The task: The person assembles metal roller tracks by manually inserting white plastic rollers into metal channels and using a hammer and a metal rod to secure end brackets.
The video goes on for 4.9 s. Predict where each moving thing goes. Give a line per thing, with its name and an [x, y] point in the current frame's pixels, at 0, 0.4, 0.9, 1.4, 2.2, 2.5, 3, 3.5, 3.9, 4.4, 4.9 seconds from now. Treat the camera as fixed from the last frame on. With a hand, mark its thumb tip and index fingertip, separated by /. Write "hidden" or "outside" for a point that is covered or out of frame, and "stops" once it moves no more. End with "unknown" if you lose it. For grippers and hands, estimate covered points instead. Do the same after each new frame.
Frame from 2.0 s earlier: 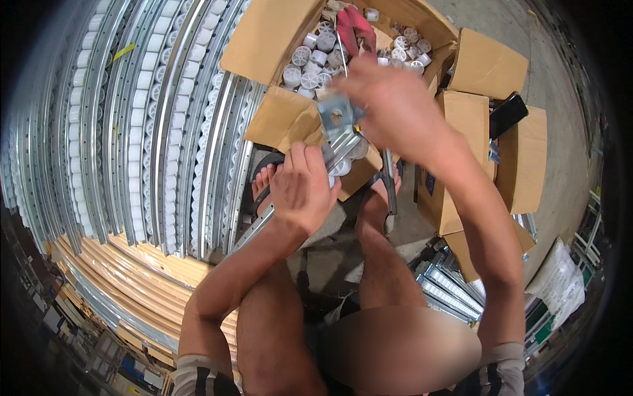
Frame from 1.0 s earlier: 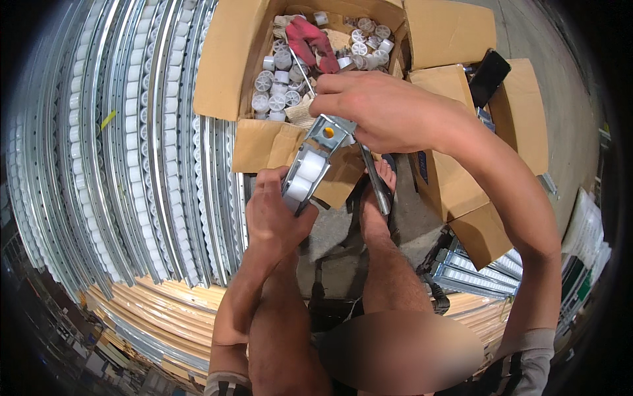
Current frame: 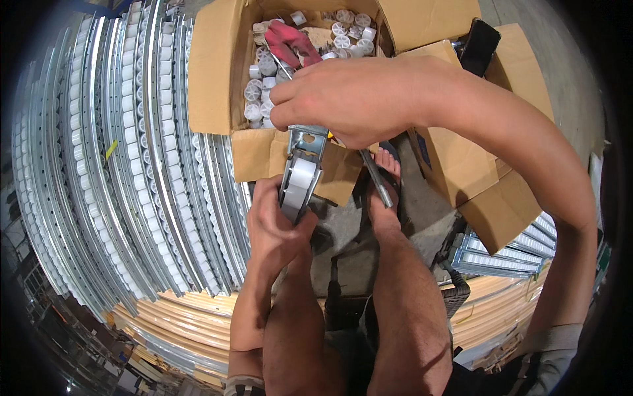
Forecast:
metal roller track with white rollers: [293, 198] [291, 199] [271, 208] [260, 203] [266, 189] [265, 175] [268, 188] [269, 192] [270, 194] [271, 196] [272, 189]
metal end bracket: [308, 139] [307, 140] [291, 143] [279, 150] [276, 129] [276, 116] [284, 116] [284, 121] [288, 127] [290, 132] [293, 120]
hammer with metal handle: [368, 160] [368, 160] [368, 160] [368, 160] [355, 138] [365, 119] [335, 94] [345, 96] [338, 114] [338, 108] [349, 102]
left hand: [301, 210]/[289, 183] [303, 212]/[287, 176] [284, 220]/[270, 185] [305, 181]/[257, 195] [297, 163]/[259, 181] [293, 151]/[261, 166] [297, 151]/[262, 166] [294, 157]/[263, 164] [309, 160]/[250, 145] [317, 160]/[250, 140] [306, 146]/[268, 138]
right hand: [334, 119]/[297, 122] [335, 121]/[298, 123] [317, 137]/[285, 127] [310, 137]/[268, 131] [338, 122]/[340, 113] [349, 105]/[352, 98] [364, 96]/[350, 80] [376, 112]/[360, 93] [373, 119]/[358, 98] [368, 131]/[353, 113] [371, 119]/[362, 107]

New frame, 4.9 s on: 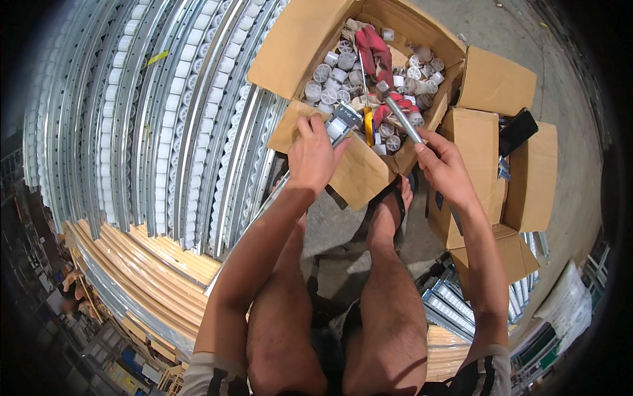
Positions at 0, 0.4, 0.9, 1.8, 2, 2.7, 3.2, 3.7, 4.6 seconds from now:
metal roller track with white rollers: [299, 168] [295, 171] [293, 172] [291, 182] [291, 177] [289, 175] [289, 173] [292, 182] [270, 198]
metal end bracket: [346, 117] [346, 117] [346, 116] [345, 115] [340, 124] [336, 122] [337, 117] [348, 116] [332, 123]
hammer with metal handle: [408, 126] [412, 132] [401, 138] [405, 159] [402, 177] [355, 200] [352, 197] [386, 164] [400, 186]
left hand: [347, 145]/[316, 121] [332, 159]/[335, 128] [337, 154]/[338, 124] [299, 198]/[282, 182] [291, 192]/[289, 185] [281, 189]/[285, 185] [282, 189]/[285, 181] [297, 198]/[279, 186] [294, 195]/[282, 196]
right hand: [417, 147]/[410, 134] [421, 154]/[415, 143] [410, 159]/[407, 146] [415, 181]/[411, 163] [414, 193]/[409, 171] [370, 223]/[361, 199] [366, 222]/[356, 199] [396, 189]/[398, 169] [495, 173]/[497, 165]

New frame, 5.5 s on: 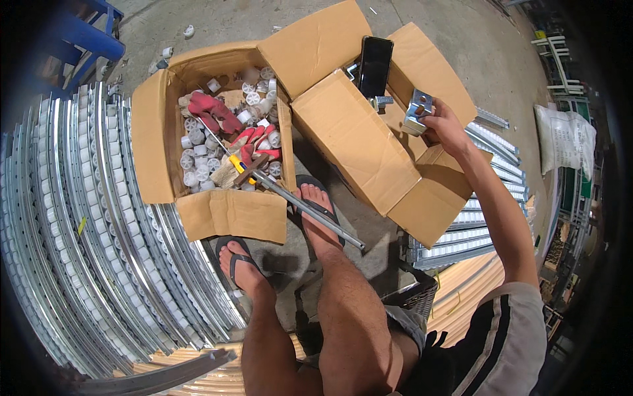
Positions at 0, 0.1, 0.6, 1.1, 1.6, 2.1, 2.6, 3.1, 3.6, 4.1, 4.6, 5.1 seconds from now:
metal roller track with white rollers: [143, 381] [122, 376] [215, 247] [234, 260] [233, 257] [224, 251] [213, 246] [213, 249] [214, 248] [211, 250] [205, 261] [200, 263]
metal end bracket: [224, 355] [212, 368] hidden hidden hidden hidden hidden hidden hidden hidden hidden hidden
metal end bracket: [418, 112] [424, 113] [343, 128] [271, 146] [243, 167] [243, 176] stops
hammer with metal handle: [292, 198] [292, 198] [292, 198] [292, 198] [292, 198] [298, 204] [275, 192] [275, 179] [265, 187] [258, 207] [263, 173] [246, 211]
left hand: [213, 266]/[205, 265] [180, 293]/[171, 291] [227, 334]/[216, 326] [246, 324]/[232, 319] [247, 308]/[222, 299] [239, 261]/[225, 260] [219, 265]/[219, 261] [222, 268]/[217, 258] [223, 270]/[219, 263] [216, 270]/[218, 264] [199, 279]/[218, 275] [193, 282]/[217, 276]
right hand: [421, 120]/[417, 102] [427, 123]/[419, 99] [360, 114]/[340, 117] [277, 124]/[281, 121] [261, 161]/[263, 162] [272, 185]/[285, 160] [287, 208]/[293, 213] [273, 207]/[279, 197] [273, 212]/[278, 201] [274, 219]/[276, 206] [270, 199]/[275, 190] [262, 222]/[263, 208]

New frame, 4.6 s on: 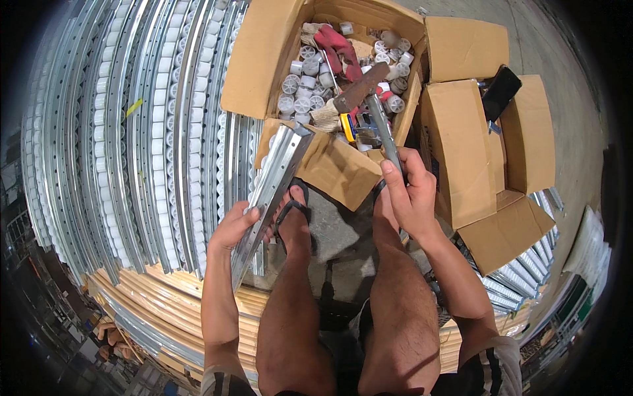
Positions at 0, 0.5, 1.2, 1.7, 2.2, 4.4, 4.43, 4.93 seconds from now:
metal roller track with white rollers: [267, 193] [261, 193] [282, 186] [295, 185] [304, 170] [294, 168] stops
metal end bracket: [366, 129] [366, 129] [366, 129] [363, 126] [368, 96] [352, 101] stops
hammer with metal handle: [386, 137] [348, 164] [397, 96] stops
left hand: [256, 211]/[270, 213] [248, 211]/[268, 214] [288, 206]/[277, 199] [311, 193]/[285, 181] [326, 161]/[302, 152] [341, 154]/[289, 158] [342, 151]/[289, 155] [343, 139]/[290, 136]
right hand: [384, 165]/[389, 158] [360, 182]/[368, 169] [401, 99]/[405, 96] [369, 130]/[367, 125] [382, 73]/[369, 82] [339, 64]/[325, 86] stops

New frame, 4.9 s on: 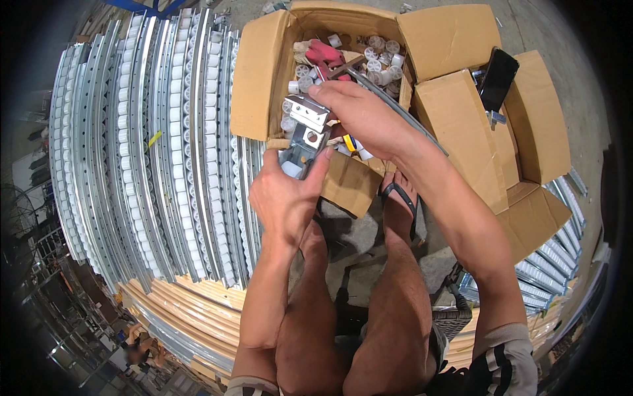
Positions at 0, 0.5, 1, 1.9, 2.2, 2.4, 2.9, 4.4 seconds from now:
metal roller track with white rollers: [291, 183] [294, 184] [296, 185] [296, 192] [296, 193] [299, 194] [304, 194] [294, 220]
metal end bracket: [310, 123] [310, 122] [315, 122] [317, 125] [318, 124] [323, 126] [335, 129] [342, 131]
hammer with metal handle: [389, 101] [389, 101] [389, 100] [392, 106] [404, 88] [391, 110] [392, 113] [405, 118]
left hand: [329, 153]/[286, 155] [330, 151]/[293, 134] [332, 150]/[295, 136] [332, 151]/[300, 136] [333, 152]/[300, 137] [337, 152]/[304, 138] [350, 153]/[314, 144] [358, 160]/[310, 136]
right hand: [311, 87]/[302, 109] [316, 88]/[310, 113] [371, 103]/[377, 93] [424, 125]/[416, 114] [429, 120]/[421, 116] [419, 136]/[412, 124] [422, 138]/[415, 131] [434, 126]/[431, 116]

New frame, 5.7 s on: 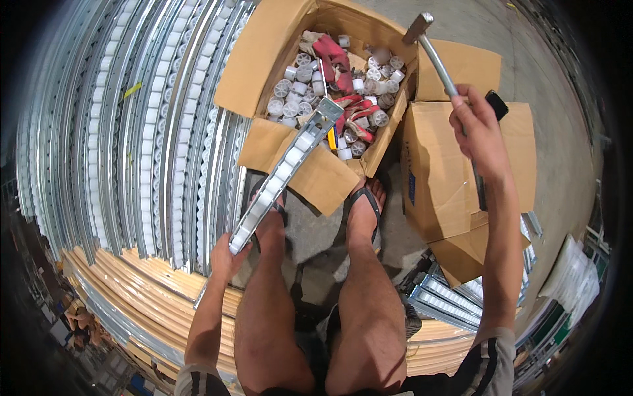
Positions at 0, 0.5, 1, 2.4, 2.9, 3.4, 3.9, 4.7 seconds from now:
metal roller track with white rollers: [269, 193] [263, 197] [264, 202] [250, 202] [284, 153] [385, 88] [481, 124] [499, 302]
metal end bracket: [199, 301] [190, 312] [184, 302] [168, 307] [166, 305] [213, 279] [300, 227] [436, 303]
metal end bracket: [325, 115] [320, 119] [328, 136] [328, 117] [397, 42] [510, 31] hidden [567, 293]
hammer with metal handle: [445, 79] [427, 78] [390, 131] [382, 133] [400, 156] stops
left hand: [248, 247]/[233, 237] [234, 259]/[220, 252] [229, 257]/[215, 248] [217, 257]/[202, 245] [249, 222]/[231, 211] [478, 64]/[439, 45] outside [134, 189]/[145, 184]
right hand: [454, 97]/[447, 97] [430, 103]/[424, 99] [406, 146]/[400, 135] [391, 160]/[394, 139] [340, 252]/[344, 231] [248, 189]/[249, 157] [540, 91]/[524, 82] [522, 298]/[517, 289]

